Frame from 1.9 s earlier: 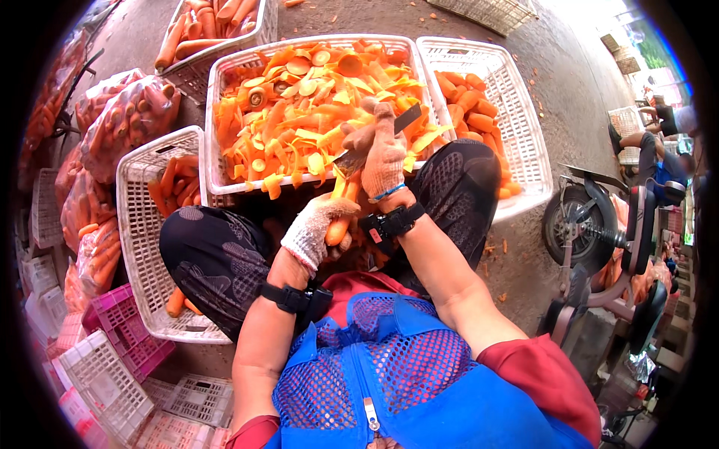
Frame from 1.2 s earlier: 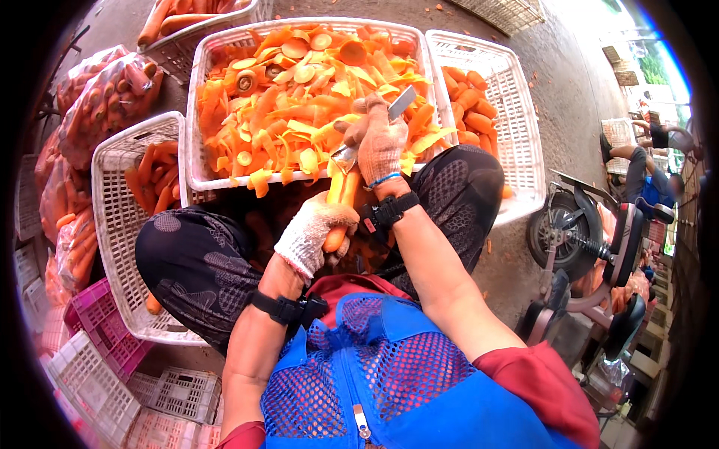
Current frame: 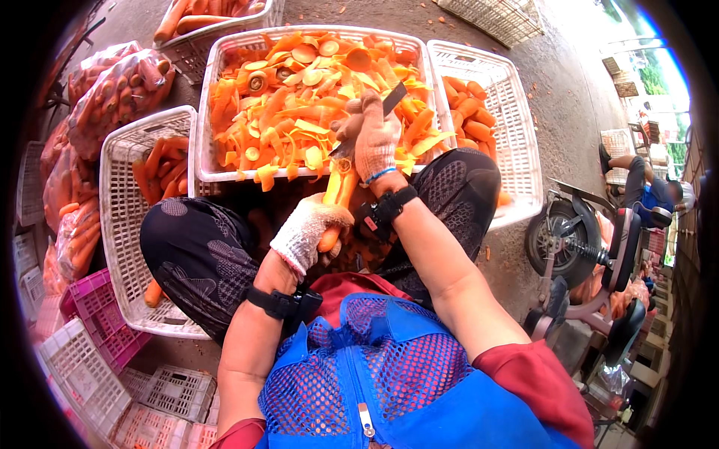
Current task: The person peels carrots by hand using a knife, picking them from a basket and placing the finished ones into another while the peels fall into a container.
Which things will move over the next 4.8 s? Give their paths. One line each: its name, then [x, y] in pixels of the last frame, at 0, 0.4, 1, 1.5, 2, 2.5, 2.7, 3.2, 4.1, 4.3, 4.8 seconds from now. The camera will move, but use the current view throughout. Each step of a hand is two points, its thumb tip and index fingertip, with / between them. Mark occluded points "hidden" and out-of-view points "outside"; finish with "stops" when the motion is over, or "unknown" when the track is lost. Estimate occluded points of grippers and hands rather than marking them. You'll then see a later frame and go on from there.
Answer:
flat metal peeling knife: [370, 121] [384, 108] [381, 137] [372, 144] [367, 107] [372, 108] [403, 104] [377, 127] [393, 120] [402, 141] [394, 144]
long tapered carrot: [338, 203] [334, 197] [338, 194] [337, 194] [338, 192] [338, 198] [345, 207] [339, 206] [341, 191] [336, 188] [349, 178]
left hand: [349, 215]/[345, 214] [344, 216]/[339, 214] [348, 217]/[348, 206] [350, 216]/[353, 207] [348, 213]/[343, 207] [349, 218]/[345, 212] [349, 226]/[345, 215] [345, 218]/[346, 214] [353, 216]/[348, 203] [352, 213]/[342, 198] [339, 225]/[335, 185]
right hand: [374, 91]/[356, 107] [397, 84]/[380, 94] [373, 108]/[354, 126] [365, 114]/[350, 132] [353, 87]/[344, 103] [367, 81]/[355, 100] [404, 70]/[391, 84] [378, 96]/[358, 109] [396, 97]/[381, 110] [410, 116]/[393, 121] [394, 121]/[370, 127]

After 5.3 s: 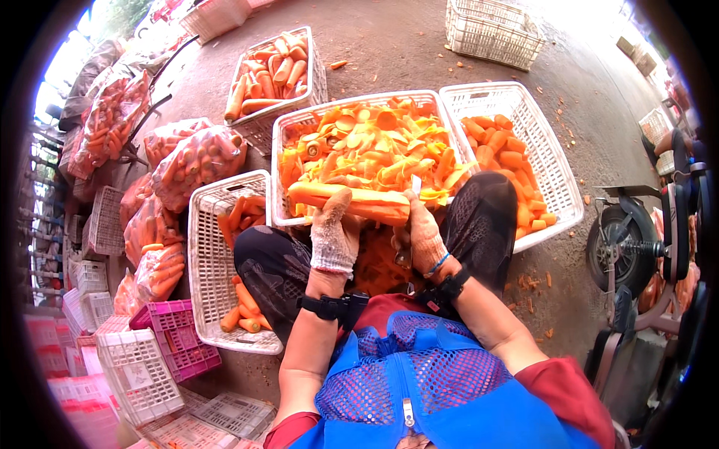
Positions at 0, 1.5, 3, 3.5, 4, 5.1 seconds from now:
flat metal peeling knife: [411, 213] [411, 154] [392, 199] [433, 151] [389, 142] [429, 129]
long tapered carrot: [349, 202] [368, 239] [370, 221] [375, 211] [380, 210] [374, 202]
left hand: [345, 196]/[338, 179] [383, 221]/[380, 217] [370, 231]/[381, 221] [381, 228]/[388, 215] [394, 224]/[389, 212] [389, 217]/[385, 205]
right hand: [408, 194]/[395, 209] [397, 158]/[393, 168] [393, 201]/[390, 196] [420, 140]/[412, 148] [386, 120]/[375, 137] [432, 108]/[421, 119]

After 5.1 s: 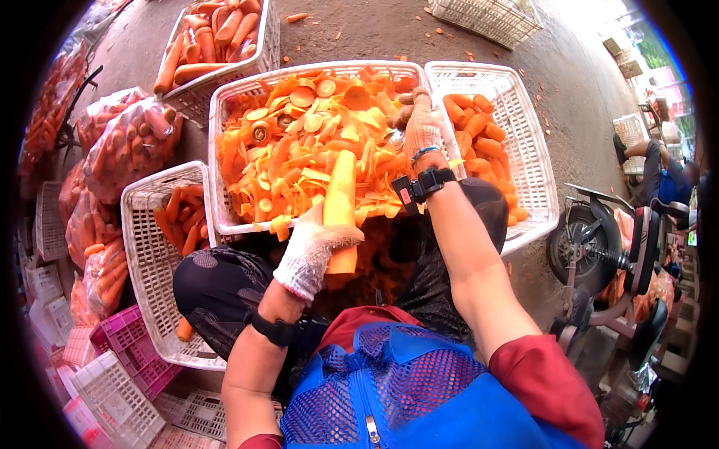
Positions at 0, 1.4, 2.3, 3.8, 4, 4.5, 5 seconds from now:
flat metal peeling knife: [411, 114] [397, 108] [394, 127] [430, 104] [396, 124] [410, 115] [406, 133]
long tapered carrot: [342, 212] [364, 216] [359, 201] [367, 199] [363, 203] [360, 208] [380, 224]
left hand: [362, 236]/[354, 213] [383, 243]/[373, 210] [368, 230]/[346, 204] [367, 244]/[349, 212] [366, 237]/[342, 213] [379, 230]/[366, 205] [391, 280]/[380, 211]
right hand: [420, 89]/[403, 100] [397, 89]/[383, 107] [396, 95]/[374, 109] [417, 78]/[407, 90] [395, 93]/[375, 112] [404, 100]/[398, 105] [375, 134]/[366, 129]

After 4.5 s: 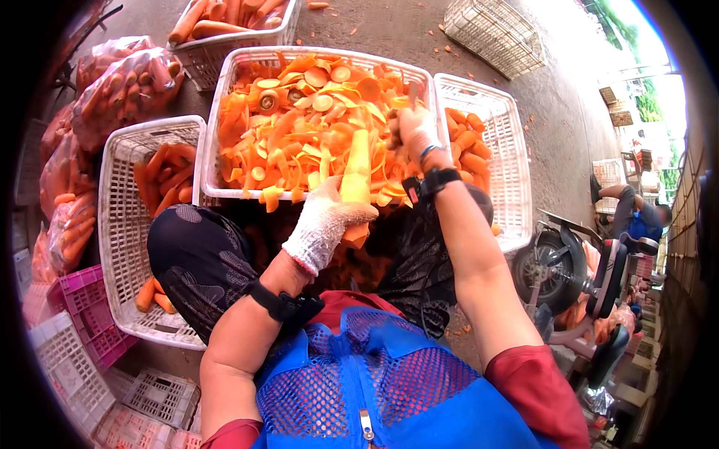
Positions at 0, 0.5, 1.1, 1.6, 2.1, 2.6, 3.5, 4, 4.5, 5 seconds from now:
flat metal peeling knife: [411, 114] [412, 126] [414, 178] [425, 185] [427, 197] [424, 171] [413, 193] [432, 123] [427, 157] [479, 208]
long tapered carrot: [356, 189] [378, 205] [376, 242] [375, 249] [371, 256] [380, 252] [368, 234] [377, 235] [367, 199] [492, 198]
left hand: [373, 212]/[361, 188] [391, 255]/[381, 192] [390, 268]/[385, 221] [381, 274]/[386, 227] [375, 270]/[386, 234] [383, 268]/[389, 243] [382, 257]/[377, 217] [375, 269]/[374, 223] [368, 230]/[371, 208] [476, 256]/[472, 213]
right hand: [409, 99]/[401, 103] [384, 121]/[375, 116] [440, 140]/[399, 136] [453, 151]/[417, 141] [443, 159]/[405, 151] [438, 139]/[408, 142] [416, 157]/[388, 175] [429, 104]/[416, 114] [418, 153]/[420, 154] [475, 201]/[478, 182]

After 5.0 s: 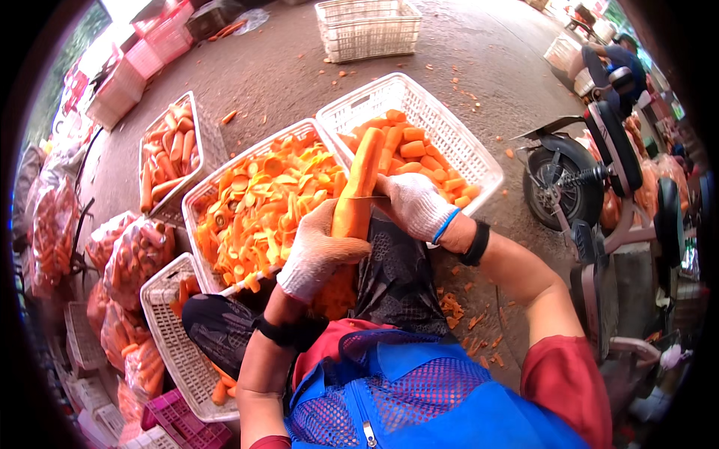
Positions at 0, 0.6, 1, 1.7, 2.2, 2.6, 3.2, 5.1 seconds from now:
flat metal peeling knife: [382, 198] [444, 185] [443, 192] [462, 197] [460, 261] [398, 296] [384, 288] [280, 258]
long tapered carrot: [358, 189] [436, 178] [435, 183] [428, 170] hidden hidden hidden hidden
left hand: [369, 244]/[360, 211] [441, 212]/[433, 202] [428, 217]/[417, 192] [444, 188]/[430, 177] [362, 169]/[361, 156] [180, 392]/[187, 387] [241, 367]/[225, 371] [280, 296]/[268, 274]
right hand: [370, 196]/[366, 179] [437, 191]/[437, 183] [433, 196]/[439, 200] [451, 186]/[449, 199] [458, 242]/[447, 243] [385, 278]/[374, 286] [368, 273]/[368, 276] [277, 257]/[272, 248]

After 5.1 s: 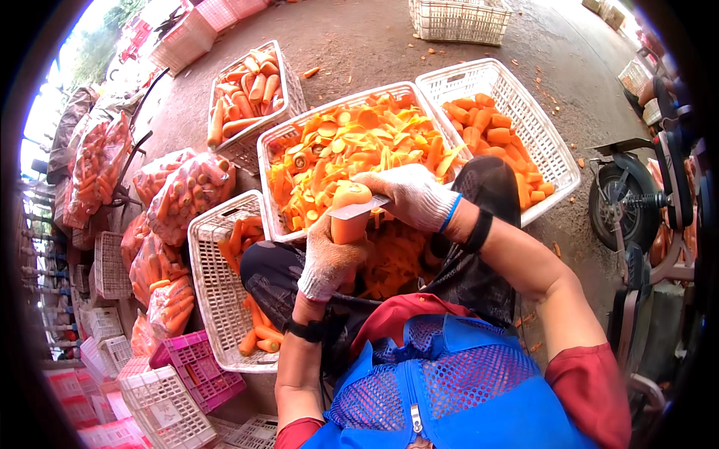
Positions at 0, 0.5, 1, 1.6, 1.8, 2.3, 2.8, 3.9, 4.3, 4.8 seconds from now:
flat metal peeling knife: [376, 202] [367, 201] [344, 185] [419, 161] [426, 159] [425, 188] [395, 164] [394, 176] [407, 119] [411, 117]
thick stubby carrot: [349, 222] [354, 218] [331, 206] [356, 216] [365, 216] [377, 222] [372, 226] [383, 229] [364, 199] [367, 186]
left hand: [367, 242]/[358, 218] [370, 241]/[360, 214] [350, 226]/[340, 207] [369, 224]/[371, 209] [384, 231]/[369, 210] [391, 239]/[386, 222] [388, 236]/[384, 230] [403, 236]/[399, 229] [380, 214]/[371, 211] [377, 209]/[370, 199]
right hand: [374, 200]/[370, 191] [380, 197]/[378, 191] [350, 183]/[353, 179] [401, 160]/[393, 170] [408, 159]/[398, 170] [403, 177]/[399, 176] [379, 155]/[357, 170] [381, 153]/[368, 177] [400, 93]/[389, 109] [400, 97]/[391, 111]

